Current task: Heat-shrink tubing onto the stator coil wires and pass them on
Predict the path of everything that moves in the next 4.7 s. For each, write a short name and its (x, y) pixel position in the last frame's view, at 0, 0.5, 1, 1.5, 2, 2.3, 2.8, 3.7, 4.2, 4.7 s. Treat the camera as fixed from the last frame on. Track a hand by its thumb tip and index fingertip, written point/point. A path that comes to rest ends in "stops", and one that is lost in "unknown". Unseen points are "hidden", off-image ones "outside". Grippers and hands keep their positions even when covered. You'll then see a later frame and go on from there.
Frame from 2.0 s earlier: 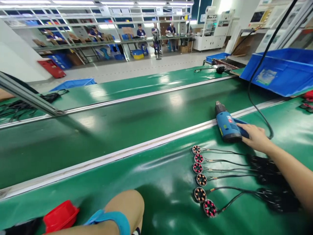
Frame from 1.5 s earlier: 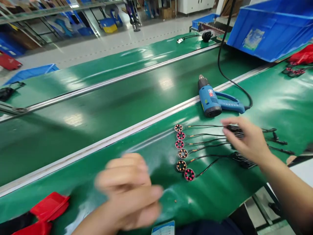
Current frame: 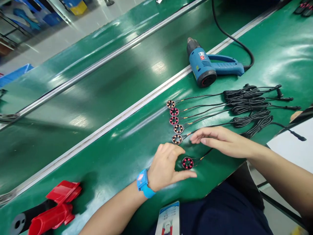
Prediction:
pink stator coil with black cable: (174, 112) (174, 112) (174, 112) (174, 112) (174, 112) (174, 112) (174, 112) (174, 112) (174, 112) (174, 119)
pink stator coil with black cable: (174, 121) (174, 121) (174, 121) (174, 121) (174, 121) (174, 121) (174, 121) (174, 124) (176, 130) (175, 132)
copper stator coil with black cable: (179, 129) (179, 129) (179, 129) (179, 129) (177, 133) (177, 134) (178, 138) stops
copper stator coil with black cable: (177, 139) (178, 143) (182, 145) (182, 148) stops
left hand: (197, 175)/(185, 153) (182, 149)/(178, 145) (186, 150)/(179, 145) (185, 152)/(180, 141) (182, 138)/(178, 135) (181, 139)/(176, 133) (185, 146)/(179, 137) (179, 131)/(175, 129) (178, 130)/(177, 123) (176, 124)/(174, 121)
right hand: (201, 142)/(191, 141) (186, 147)/(178, 139) (186, 138)/(189, 142) (192, 127)/(186, 128) (187, 136)/(180, 128) (184, 125)/(184, 132) (188, 127)/(182, 127) (181, 115)/(182, 122) (184, 108)/(180, 112) (180, 110)/(180, 117)

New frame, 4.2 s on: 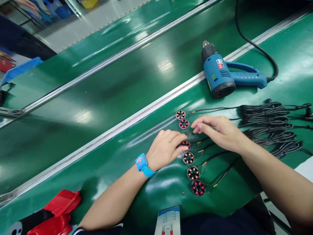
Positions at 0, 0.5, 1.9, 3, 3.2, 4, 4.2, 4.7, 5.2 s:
copper stator coil with black cable: (180, 115) (180, 115) (179, 115) (179, 127) (177, 127) (177, 127) (182, 129) stops
pink stator coil with black cable: (184, 124) (183, 132) (182, 137) (182, 137) (182, 137) (182, 137) (182, 137) hidden hidden
left hand: (189, 148)/(187, 138) (186, 138)/(184, 133) (182, 121)/(179, 111) (185, 134)/(180, 130) (186, 128)/(182, 125) (185, 126)/(184, 126) (192, 139)/(189, 135) (196, 148)/(191, 144) (196, 164)/(187, 156)
right hand: (199, 125)/(193, 127) (192, 124)/(191, 131) (188, 106)/(182, 108) (203, 92)/(192, 97) (216, 82)/(203, 90) (212, 86)/(202, 93) stops

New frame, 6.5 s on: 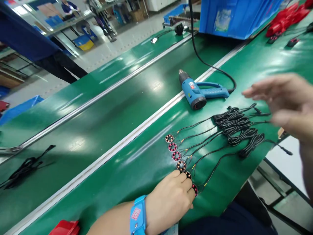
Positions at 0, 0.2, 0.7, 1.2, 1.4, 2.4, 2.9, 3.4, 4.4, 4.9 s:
copper stator coil with black cable: (169, 138) (169, 138) (169, 138) (199, 121) (218, 113) hidden hidden (241, 56) stops
pink stator coil with black cable: (173, 147) (173, 147) (173, 147) (197, 128) (215, 119) hidden hidden (245, 54) stops
pink stator coil with black cable: (177, 156) (177, 156) (177, 156) (196, 135) (212, 126) hidden hidden (249, 51) stops
copper stator coil with black cable: (181, 166) (181, 166) (181, 166) (199, 145) (216, 137) hidden hidden (254, 49) stops
pink stator coil with black cable: (195, 190) (195, 190) (195, 190) (203, 167) (218, 157) hidden hidden (262, 45) stops
pair of stator coils with black cables: (22, 173) (22, 173) (22, 173) (22, 173) (22, 173) (22, 173) (14, 162) (32, 151) (28, 159) (102, 147)
left hand: (196, 208)/(188, 198) (217, 223)/(205, 179) (202, 186)/(189, 156) (213, 170)/(208, 140) (228, 165)/(221, 134) (186, 124)/(175, 108) (85, 138)/(72, 134) (64, 139)/(71, 128) (82, 134)/(73, 131) (138, 130)/(140, 128)

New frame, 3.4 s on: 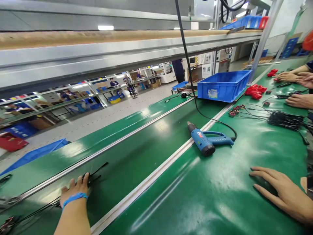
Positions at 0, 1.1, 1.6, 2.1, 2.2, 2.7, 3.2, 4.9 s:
pair of stator coils with black cables: (58, 201) (56, 211) (134, 192) (160, 181) (158, 185) (166, 175) (232, 172) (241, 172)
left hand: (80, 188)/(89, 175) (100, 181)/(94, 178) (157, 177)/(158, 174) (125, 180)/(121, 174) (127, 179)/(125, 173) (136, 172)/(133, 167) (186, 202)/(180, 192) outside

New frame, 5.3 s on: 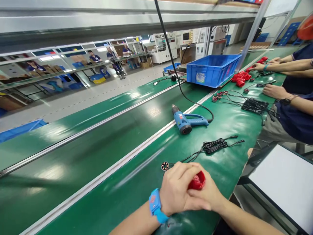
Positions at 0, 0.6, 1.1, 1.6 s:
red plastic housings: (197, 181) (232, 125) (215, 102) (215, 102)
left hand: (214, 214)/(200, 171) (228, 229)/(230, 220) (222, 222)/(223, 216) (223, 227)/(225, 222)
right hand: (185, 194)/(186, 168) (226, 123)/(234, 122) (216, 110)/(224, 106) (192, 125)/(194, 120)

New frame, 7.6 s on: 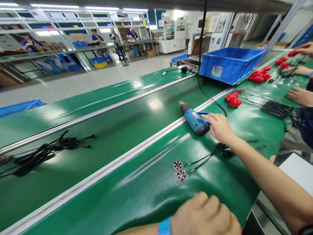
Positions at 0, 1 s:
left hand: (232, 216)/(231, 214) (190, 187)/(188, 183)
right hand: (211, 126)/(202, 117) (190, 169)/(194, 174)

